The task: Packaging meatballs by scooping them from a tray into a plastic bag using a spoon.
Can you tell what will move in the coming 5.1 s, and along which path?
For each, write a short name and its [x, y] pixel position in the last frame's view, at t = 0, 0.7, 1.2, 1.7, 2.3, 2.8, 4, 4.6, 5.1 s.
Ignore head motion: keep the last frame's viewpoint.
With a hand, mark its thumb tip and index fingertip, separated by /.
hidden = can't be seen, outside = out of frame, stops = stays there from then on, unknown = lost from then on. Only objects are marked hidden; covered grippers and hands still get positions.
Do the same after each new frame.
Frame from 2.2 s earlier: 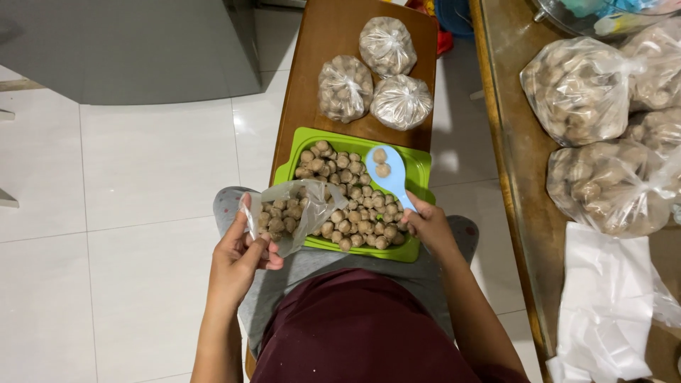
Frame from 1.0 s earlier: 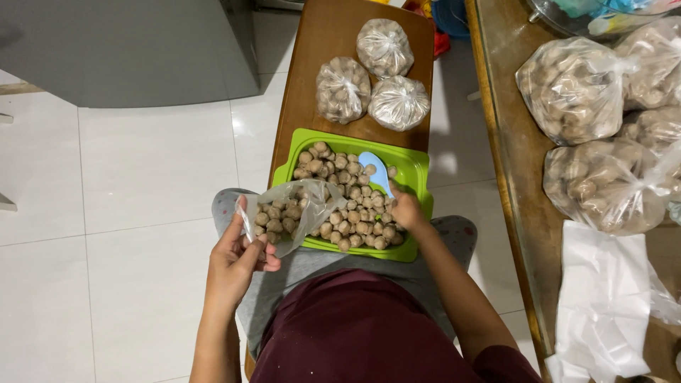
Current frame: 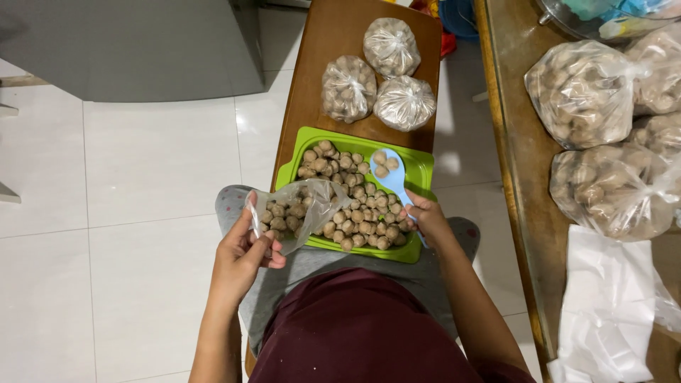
light blue plastic spoon: [393, 178] [322, 183] [405, 179] [380, 180] [380, 171] [358, 167] [366, 220] [413, 172] [398, 188]
right hand: [407, 206]/[406, 191] [356, 229]/[345, 200] [409, 211]/[417, 194] [389, 202]/[390, 190] [398, 209]/[395, 188] [392, 215]/[379, 187] [393, 247]/[379, 238] [427, 210]/[427, 184] [405, 211]/[406, 198]

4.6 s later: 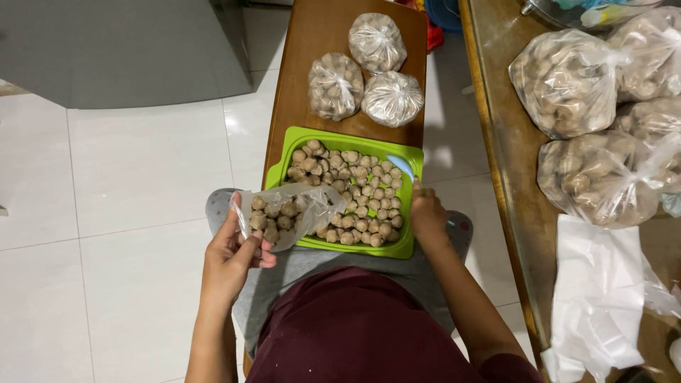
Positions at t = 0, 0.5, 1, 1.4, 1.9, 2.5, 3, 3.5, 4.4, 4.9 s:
light blue plastic spoon: [404, 168] [390, 185] [396, 187] [373, 174] [310, 189] [396, 191] [394, 191] [355, 178] [382, 177] [386, 182]
right hand: [420, 206]/[419, 180] [399, 208]/[399, 194] [404, 212]/[405, 201] [391, 214]/[389, 191] [345, 231]/[331, 220] [419, 226]/[411, 201] [411, 214]/[410, 203] [384, 224]/[374, 199] [393, 200]/[392, 187] [395, 204]/[397, 192]

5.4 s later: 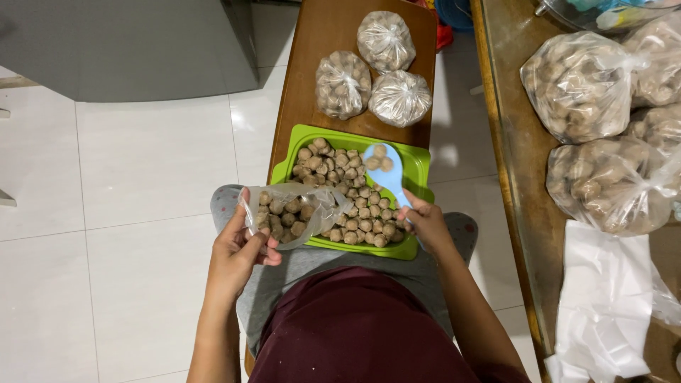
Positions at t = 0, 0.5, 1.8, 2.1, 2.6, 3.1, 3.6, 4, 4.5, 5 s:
light blue plastic spoon: [388, 176] [321, 185] [389, 184] [370, 172] [378, 159] [374, 176] [374, 180] [377, 180] [365, 176] [343, 174]
right hand: [404, 209]/[405, 192] [359, 228]/[344, 197] [401, 211]/[402, 196] [389, 218]/[387, 192] [405, 203]/[397, 174] [386, 198]/[384, 186] [385, 202]/[386, 189] [387, 203]/[387, 190] [389, 220]/[386, 195] [376, 218]/[366, 191]

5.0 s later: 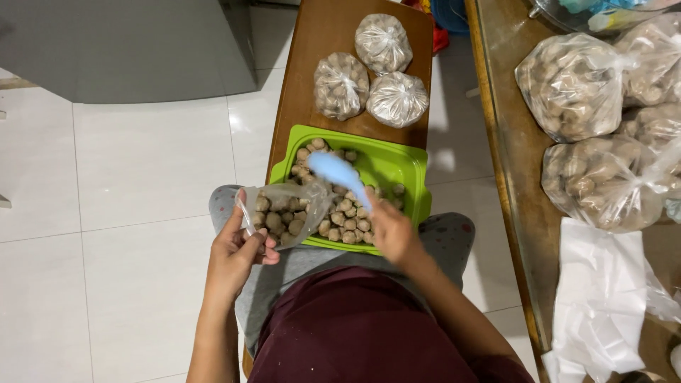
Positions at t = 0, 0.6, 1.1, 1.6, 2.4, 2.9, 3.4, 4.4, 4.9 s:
light blue plastic spoon: [342, 174] [364, 171] [364, 178] [359, 186] [313, 193] [319, 158] [390, 144] [367, 189] [366, 189]
right hand: [375, 218]/[364, 191] [379, 195]/[376, 182] [383, 200]/[378, 186] [378, 207]/[375, 193] [355, 231]/[339, 206] [323, 203]/[329, 188] [400, 179]/[400, 176] [386, 205]/[383, 196] [383, 205]/[382, 197]

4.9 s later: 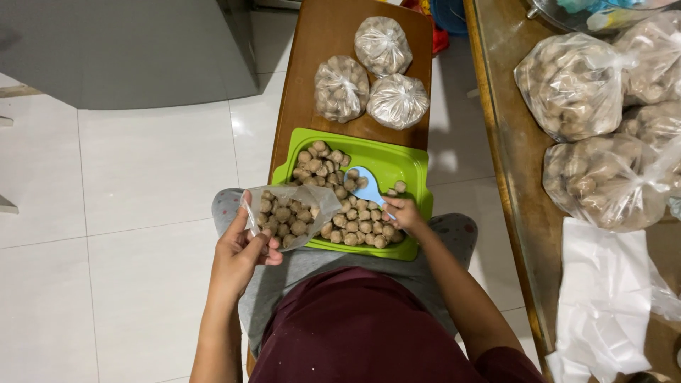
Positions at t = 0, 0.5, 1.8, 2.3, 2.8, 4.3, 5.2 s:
light blue plastic spoon: [367, 189] [369, 169] [374, 200] [372, 198] [381, 192] [372, 182] [373, 194]
right hand: [384, 206]/[383, 197] [394, 201]/[391, 184] [395, 221]/[388, 210] [394, 217]/[388, 205] [404, 212]/[402, 201] [402, 206]/[389, 188] [393, 210]/[389, 198]

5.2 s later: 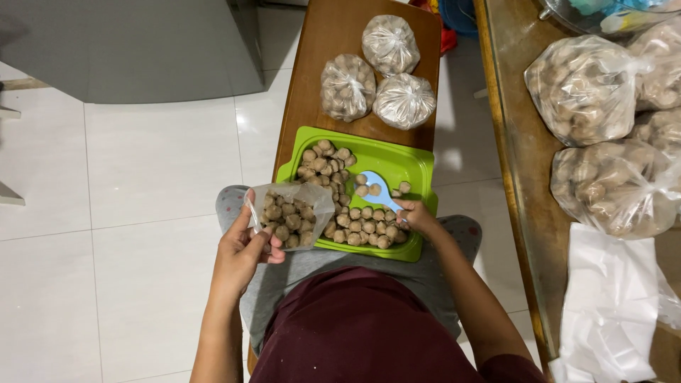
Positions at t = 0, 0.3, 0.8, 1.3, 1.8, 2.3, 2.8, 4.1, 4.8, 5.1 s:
light blue plastic spoon: [378, 194] [375, 178] [345, 166] [410, 187] [386, 194] [374, 204] [379, 196] [384, 203] [332, 178] [384, 173]
right hand: [398, 211]/[394, 198] [401, 205]/[396, 189] [388, 214]/[370, 188] [429, 225]/[425, 198] [410, 226]/[403, 212] [396, 220]/[388, 208] [400, 218]/[395, 205] [409, 223]/[404, 210] [374, 224]/[358, 192] [403, 208]/[399, 186]

